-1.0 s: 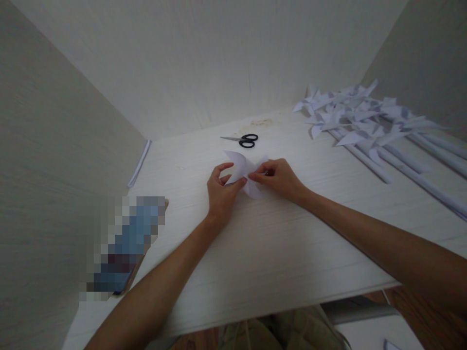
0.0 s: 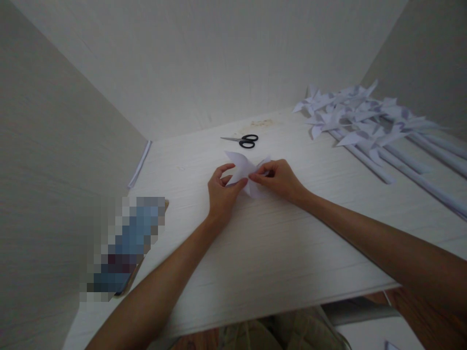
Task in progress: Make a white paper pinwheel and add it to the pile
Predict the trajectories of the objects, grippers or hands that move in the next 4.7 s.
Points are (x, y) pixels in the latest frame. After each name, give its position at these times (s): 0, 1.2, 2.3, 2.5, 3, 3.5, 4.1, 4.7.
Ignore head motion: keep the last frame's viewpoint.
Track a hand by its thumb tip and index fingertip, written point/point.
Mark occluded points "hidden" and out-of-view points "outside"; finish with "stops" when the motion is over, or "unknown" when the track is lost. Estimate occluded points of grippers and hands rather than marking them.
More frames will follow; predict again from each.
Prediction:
white paper pinwheel head: (247, 175) (254, 231) (245, 227) (248, 205) (233, 168) (239, 170) (244, 173) (245, 172)
small wooden toothpick piece: hidden (177, 172) (184, 170) (201, 169) (260, 167) (249, 175) (247, 178) (247, 179)
left hand: (248, 179)/(235, 165) (247, 233)/(256, 208) (236, 227)/(249, 202) (240, 206)/(248, 184) (234, 172)/(223, 167) (237, 175)/(226, 169) (243, 179)/(233, 172) (243, 180)/(235, 171)
right hand: (249, 177)/(254, 182) (206, 165)/(209, 167) (186, 170)/(190, 171) (209, 168)/(215, 167) (264, 168)/(266, 169) (258, 181)/(255, 182) (254, 183)/(253, 189) (254, 182)/(253, 187)

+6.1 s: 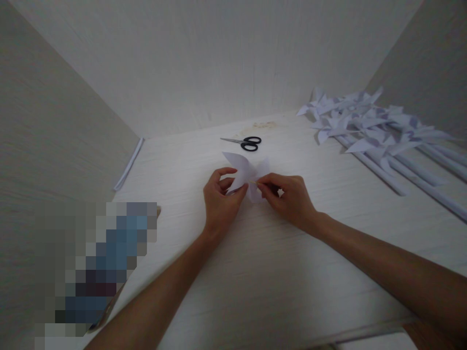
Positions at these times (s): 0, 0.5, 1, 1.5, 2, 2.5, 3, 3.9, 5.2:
right hand: (260, 187)/(257, 191) (259, 186)/(256, 191) (259, 186)/(256, 191) (260, 186)/(256, 191) (259, 187)/(256, 193) (259, 189)/(258, 195) (255, 185)/(267, 196) (255, 191)/(258, 196) (255, 187)/(261, 195)

